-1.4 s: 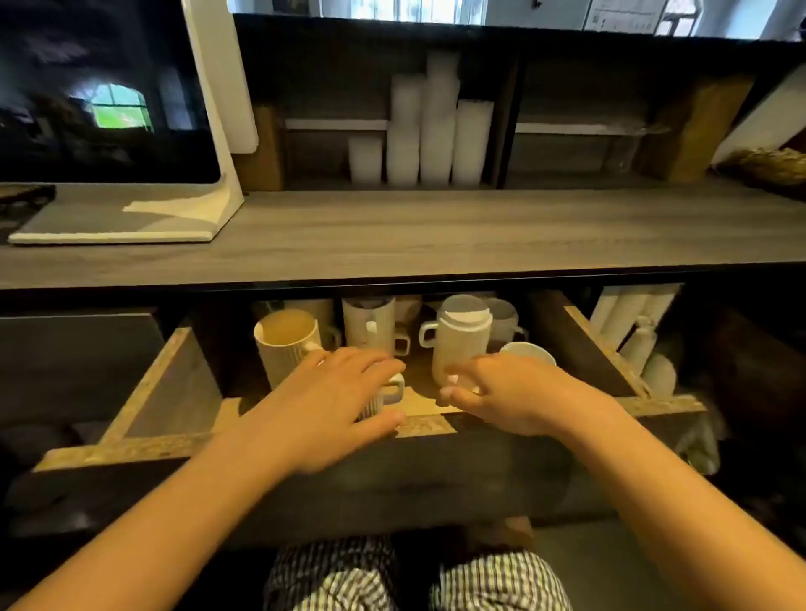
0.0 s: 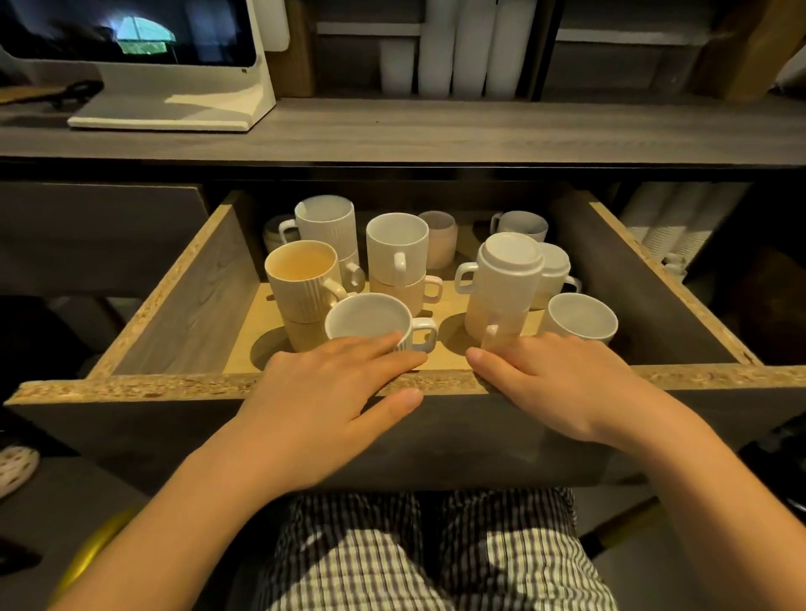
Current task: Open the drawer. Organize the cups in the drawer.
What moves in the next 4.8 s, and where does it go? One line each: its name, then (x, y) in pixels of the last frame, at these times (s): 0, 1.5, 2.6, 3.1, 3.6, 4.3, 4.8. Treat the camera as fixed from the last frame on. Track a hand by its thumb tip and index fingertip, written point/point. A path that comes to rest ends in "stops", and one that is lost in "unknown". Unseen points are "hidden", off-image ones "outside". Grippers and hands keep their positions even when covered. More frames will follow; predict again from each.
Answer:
yellow ribbed mug: (305, 280) (331, 304) (246, 367) (239, 377) (232, 376) stops
pale gray ribbed mug: (370, 322) (370, 322) (370, 322) (370, 322) (370, 322) (382, 363) (397, 272)
left hand: (422, 388)/(441, 332) (309, 288)/(303, 237) (217, 365)/(251, 311) (207, 375)/(243, 327) (297, 327)/(328, 285) (340, 340)/(361, 308) (399, 289)/(401, 210)
right hand: (458, 343)/(486, 392) (312, 294)/(279, 239) (215, 371)/(244, 317) (218, 373)/(235, 333) (313, 295)/(304, 278) (376, 360)/(326, 288) (382, 241)/(390, 217)

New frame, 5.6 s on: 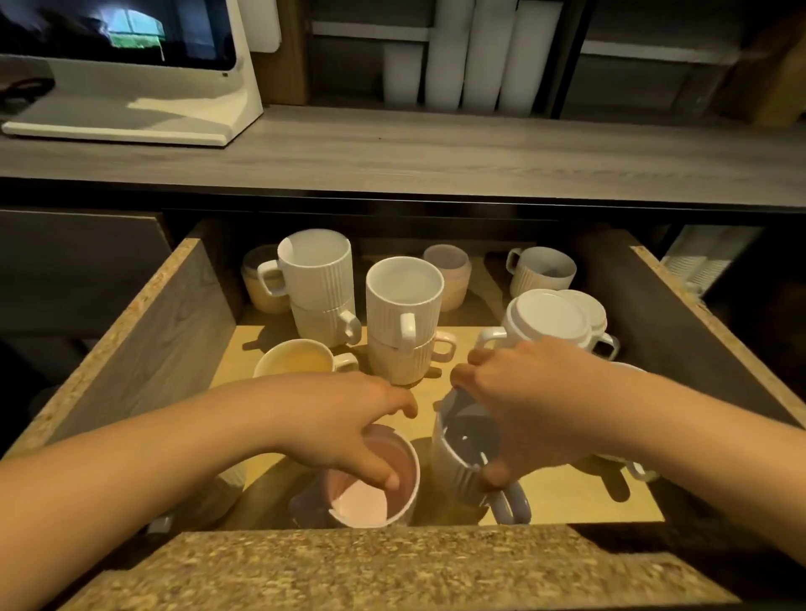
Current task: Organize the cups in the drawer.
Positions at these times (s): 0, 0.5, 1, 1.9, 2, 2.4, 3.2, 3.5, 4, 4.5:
yellow ribbed mug: (297, 363) (297, 363) (297, 363) (294, 395) (295, 393) (298, 394) (314, 442) (316, 433) (307, 477) (296, 479)
pale gray ribbed mug: (474, 451) (473, 474) (482, 487) stops
pink ribbed mug: (371, 481) (370, 479) (376, 473) (368, 468) (366, 466) (384, 461) (405, 445) (405, 444) (401, 467) (411, 467)
left hand: (407, 478)/(431, 408) (397, 476)/(415, 427) (320, 499)/(354, 438) (307, 418)/(330, 359) (305, 410)/(326, 343) (329, 381)/(309, 340) (307, 454)/(378, 381) (344, 446)/(355, 363) (329, 497)/(350, 410) (384, 443)/(391, 378)
right hand: (460, 473)/(440, 386) (458, 490)/(437, 404) (373, 453)/(368, 417) (329, 490)/(342, 421) (329, 494)/(340, 422) (361, 485)/(344, 404) (380, 466)/(376, 395) (379, 470)/(372, 400) (375, 488)/(367, 404) (412, 425)/(394, 378)

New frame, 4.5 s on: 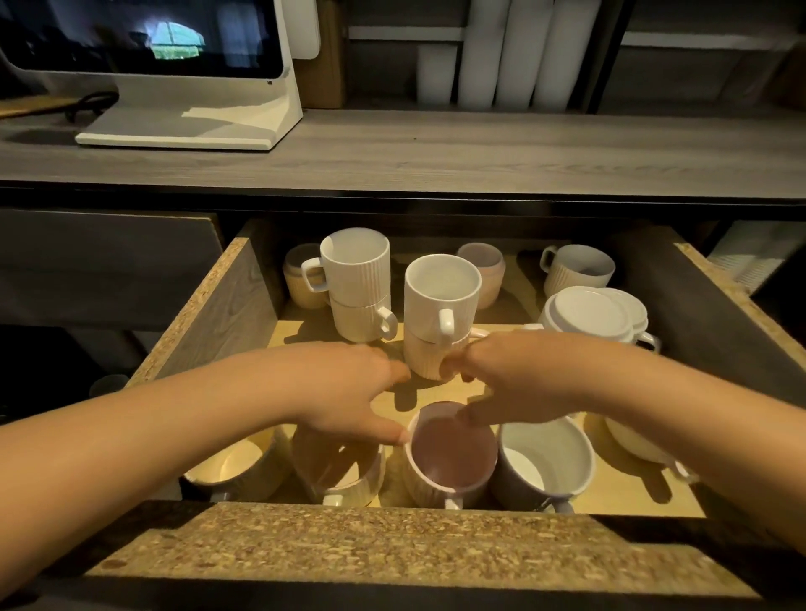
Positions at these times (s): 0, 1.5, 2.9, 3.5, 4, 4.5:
pale gray ribbed mug: (544, 462) (580, 463) (564, 435) stops
white ribbed mug: (642, 441) (669, 416) (685, 455) stops
left hand: (427, 432)/(431, 370) (595, 462)/(571, 414) (592, 408)/(591, 372) (425, 280)/(434, 229) (335, 286)/(326, 225) (342, 289)/(337, 237)
right hand: (453, 416)/(434, 371) (663, 417)/(641, 362) (642, 355)/(647, 336) (437, 256)/(441, 236) (344, 266)/(369, 232) (326, 272)/(367, 225)

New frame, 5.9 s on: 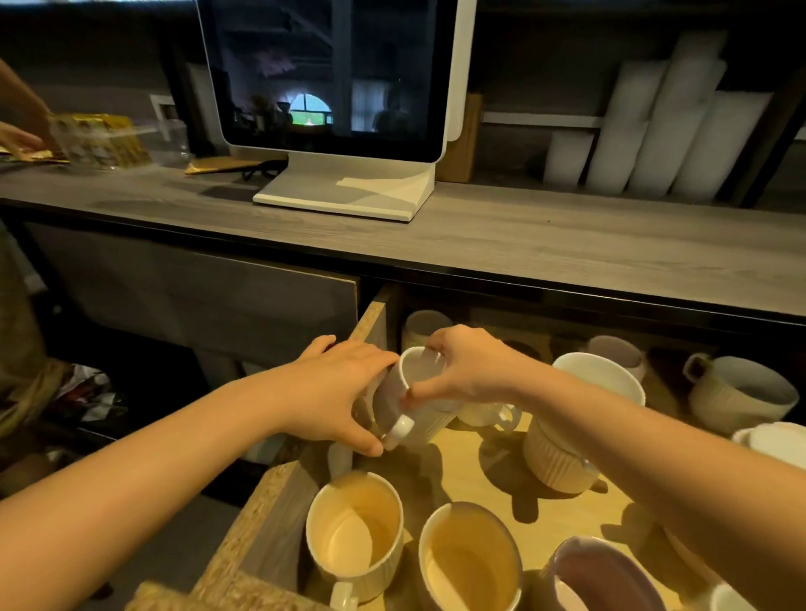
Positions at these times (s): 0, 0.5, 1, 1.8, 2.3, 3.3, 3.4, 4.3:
white ribbed mug: (416, 397) (388, 429) (410, 431) stops
white ribbed mug: (594, 391) (594, 391) (594, 391) (589, 402) (573, 378) (474, 452) (475, 453) (488, 461)
pink ribbed mug: (560, 459) (560, 459) (560, 459) (560, 459) (560, 459) (560, 459) (560, 459) (585, 462)
left hand: (393, 438)/(412, 346) (379, 434)/(380, 391) (417, 416)/(425, 364) (592, 422)/(588, 342) (550, 390)/(559, 315) (459, 458)/(475, 408) (458, 460)/(473, 408) (501, 464)/(517, 401)
right hand: (394, 396)/(416, 353) (358, 439)/(382, 396) (440, 377)/(432, 342) (572, 416)/(567, 337) (540, 397)/(542, 323) (452, 473)/(458, 396) (455, 470)/(457, 397) (547, 455)/(552, 421)

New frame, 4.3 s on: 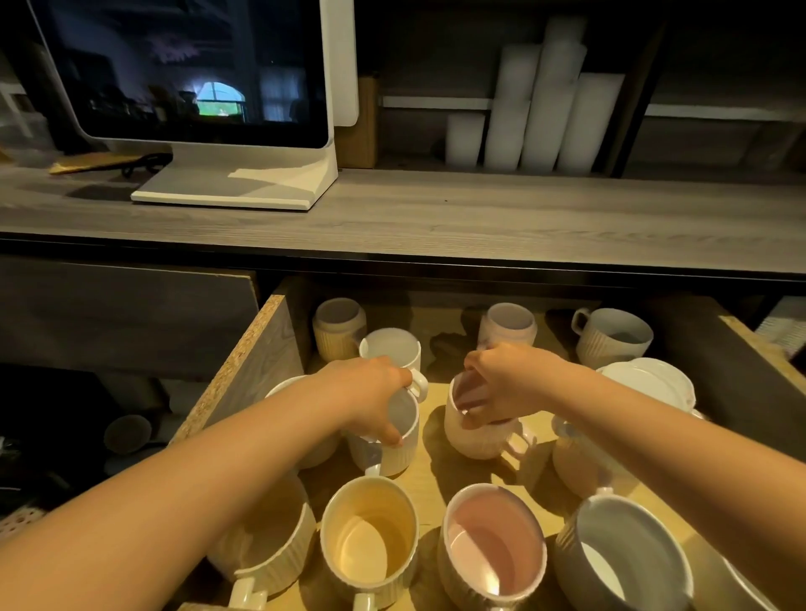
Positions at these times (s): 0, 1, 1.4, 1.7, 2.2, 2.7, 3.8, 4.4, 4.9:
white ribbed mug: (384, 432) (388, 432) (390, 433) (392, 438) (454, 423) stops
pink ribbed mug: (480, 418) (470, 432) (467, 436) (475, 439) stops
white ribbed mug: (636, 397) (636, 397) (636, 397) (636, 397) (636, 397) (638, 413) (641, 364) (673, 357) (713, 377)
left hand: (408, 433)/(421, 373) (414, 435)/(423, 373) (416, 434)/(425, 372) (433, 417)/(438, 366) (565, 396)/(567, 340) (595, 441)/(594, 377) (603, 387)/(601, 305) (641, 385)/(626, 298) (680, 418)/(679, 330)
right hand: (451, 418)/(457, 386) (436, 425)/(446, 399) (434, 437)/(447, 397) (465, 392)/(473, 362) (598, 363)/(596, 326) (591, 421)/(595, 351) (658, 380)/(597, 317) (661, 371)/(630, 301) (684, 381)/(667, 316)

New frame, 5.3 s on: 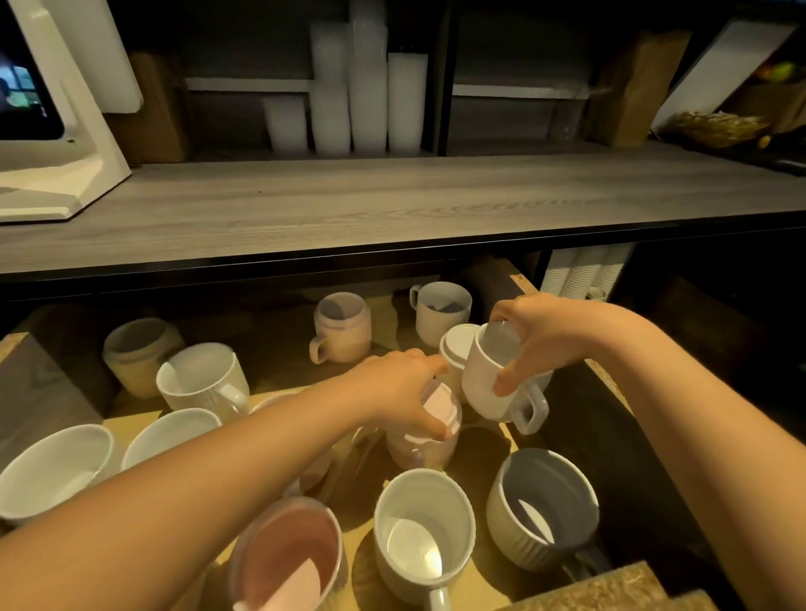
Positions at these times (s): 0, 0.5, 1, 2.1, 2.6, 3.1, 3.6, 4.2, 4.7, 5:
white ribbed mug: (504, 374) (498, 389) (490, 400) (485, 418) (485, 418) (485, 418) (485, 418) (485, 418) hidden hidden
pink ribbed mug: (423, 428) (412, 424) (405, 419) (400, 365) (380, 314) (399, 381) (398, 418) (399, 433) stops
left hand: (454, 426)/(456, 362) (441, 423)/(432, 368) (436, 413)/(417, 364) (407, 376)/(394, 313) (377, 337)/(357, 284) (332, 433)/(330, 371) (331, 435)/(330, 379) (285, 392)/(291, 334) (184, 394)/(170, 339) (181, 402)/(173, 354)
right hand: (484, 389)/(479, 318) (484, 405)/(479, 343) (477, 425)/(467, 349) (430, 324)/(424, 303) (403, 318)/(391, 273) (381, 400)/(381, 322) (379, 433)/(370, 367) (342, 389)/(335, 344) (220, 383)/(210, 343) (205, 398)/(162, 342)

